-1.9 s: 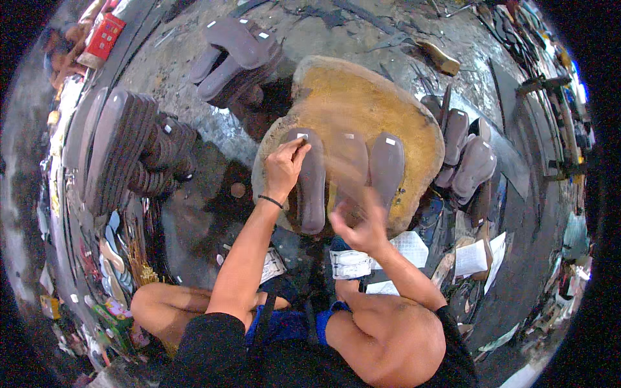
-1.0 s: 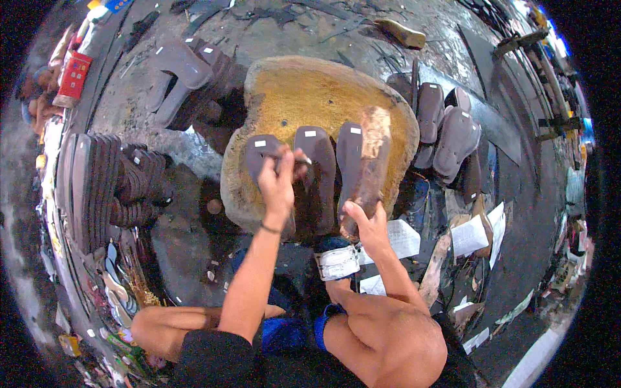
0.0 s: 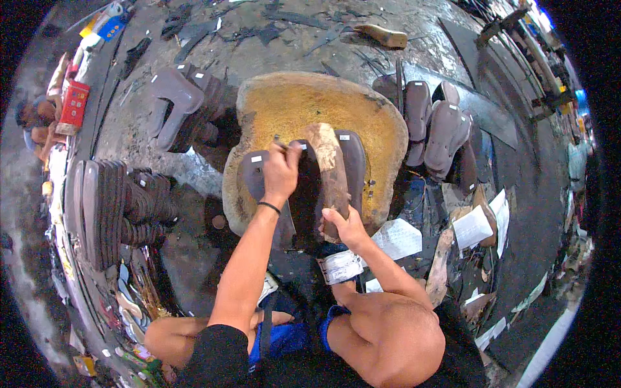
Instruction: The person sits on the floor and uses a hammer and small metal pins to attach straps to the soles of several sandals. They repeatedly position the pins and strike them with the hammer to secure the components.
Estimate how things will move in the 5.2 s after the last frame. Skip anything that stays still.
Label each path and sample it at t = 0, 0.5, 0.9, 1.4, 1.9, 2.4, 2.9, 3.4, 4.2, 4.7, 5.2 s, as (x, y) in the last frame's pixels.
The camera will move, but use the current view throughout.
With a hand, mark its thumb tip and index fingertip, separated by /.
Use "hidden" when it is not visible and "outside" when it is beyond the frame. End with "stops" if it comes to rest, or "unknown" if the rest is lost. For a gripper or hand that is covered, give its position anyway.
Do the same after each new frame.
wooden club mallet: (332, 179) (392, 183) (414, 173) (366, 182) (383, 198) (422, 219) (382, 228) (386, 213) (369, 209) (363, 212) (453, 205)
small metal punch: (283, 145) (320, 169) (326, 139) (334, 174) (343, 213) (339, 185) (333, 199) (326, 214) (337, 196) (321, 238) (307, 195)
left hand: (298, 146)/(287, 151) (322, 165)/(322, 161) (334, 139)/(332, 137) (342, 158)/(336, 160) (344, 205)/(343, 209) (351, 186)/(349, 183) (357, 205)/(354, 195) (336, 211)/(335, 205) (341, 199)/(336, 197) (332, 238)/(333, 231) (319, 201)/(314, 197)
right hand: (324, 211)/(326, 211) (373, 211)/(372, 210) (388, 226)/(393, 212) (368, 222)/(370, 216) (367, 229)/(361, 223) (393, 263)/(397, 256) (379, 273)/(377, 267) (372, 245)/(373, 240) (369, 254)/(364, 252) (354, 247)/(351, 242) (408, 259)/(412, 232)

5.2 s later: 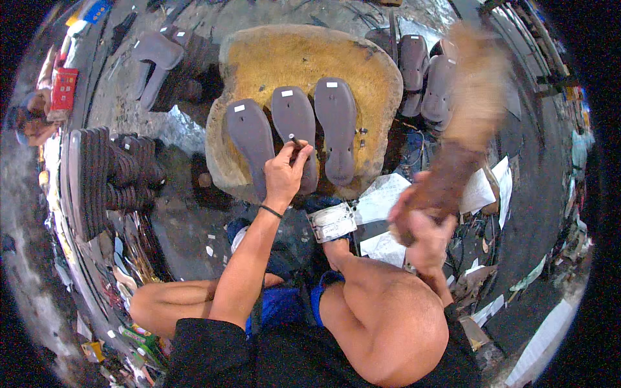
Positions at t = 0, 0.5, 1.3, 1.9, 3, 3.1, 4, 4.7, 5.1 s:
wooden club mallet: (458, 150) (375, 152) (384, 140) (327, 163) (426, 163) (306, 179) (325, 150) (289, 177) (415, 185)
small metal punch: (296, 143) (292, 142) (278, 145) (269, 148) (277, 157) (273, 158) (240, 163) (220, 164) (209, 165)
left hand: (309, 148)/(304, 146) (306, 150)/(299, 153) (290, 148)/(288, 145) (273, 140)/(278, 142) (282, 162)/(276, 159) (275, 165)/(273, 162) (245, 160)/(246, 156) (265, 160)/(260, 159) (210, 156)/(220, 159)
right hand: (407, 210)/(412, 181) (354, 204)/(350, 200) (365, 203)/(367, 189) (335, 201)/(333, 200) (353, 223)/(353, 189) (325, 214)/(330, 199) (324, 202)/(330, 193) (320, 221)/(319, 202) (397, 209)/(420, 196)

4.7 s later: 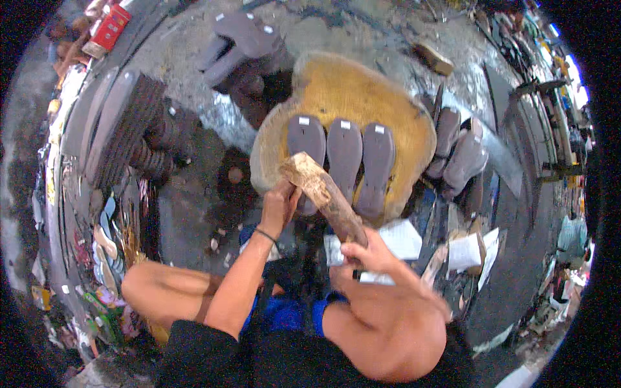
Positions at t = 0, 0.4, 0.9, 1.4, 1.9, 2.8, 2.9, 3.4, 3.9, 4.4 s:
wooden club mallet: (327, 199) (417, 233) (420, 238) (420, 238) (420, 238) (420, 238) (420, 238) (420, 238) (419, 230) (429, 208)
small metal punch: (259, 168) (248, 165) (283, 192) hidden hidden (311, 176) (310, 177) (257, 184) (214, 174) (287, 137)
brown sandal sole: (376, 169) (376, 169) (348, 164) (306, 155) (460, 155) stops
brown sandal sole: (243, 34) (243, 34) (243, 34) (226, 37) (251, 31) (363, 161) stops
left hand: (301, 178)/(295, 175) (254, 157)/(260, 163) (285, 181)/(289, 186) (264, 45)/(228, 45) (262, 60)/(237, 58) (328, 189)/(311, 176) (325, 188)/(309, 175) (268, 183)/(264, 175) (225, 174)/(220, 170) (293, 134)/(290, 129)
right hand: (342, 244)/(342, 228) (397, 251)/(418, 244) (338, 216)/(353, 185) (307, 216)/(318, 184) (457, 182)/(486, 176) (342, 200)/(370, 181) (343, 201)/(368, 182) (371, 217)/(368, 225) (405, 255)/(419, 253) (398, 238)/(404, 230)

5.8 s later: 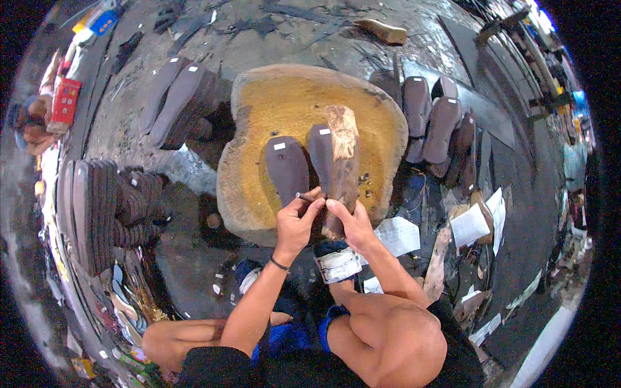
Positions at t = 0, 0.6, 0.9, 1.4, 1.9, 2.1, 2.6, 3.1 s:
wooden club mallet: (343, 170) (466, 153) (342, 171) (368, 196) (408, 215) (465, 200) (394, 214) (373, 209)
small metal punch: (310, 198) (312, 130) (320, 162) (332, 220) (327, 179) (316, 178) (341, 191) (317, 218)
left hand: (317, 193)/(315, 186) (322, 136)/(316, 134) (322, 148)/(316, 147) (341, 217)/(337, 211) (337, 181)/(333, 178) (332, 184)/(327, 180) (343, 193)/(334, 187) (325, 214)/(325, 210)
right hand: (334, 203)/(333, 198) (412, 210)/(425, 178) (345, 206)/(349, 190) (352, 229)/(349, 223) (383, 254)/(386, 248) (423, 263)/(430, 230) (378, 253)/(374, 244) (359, 239)/(357, 232)

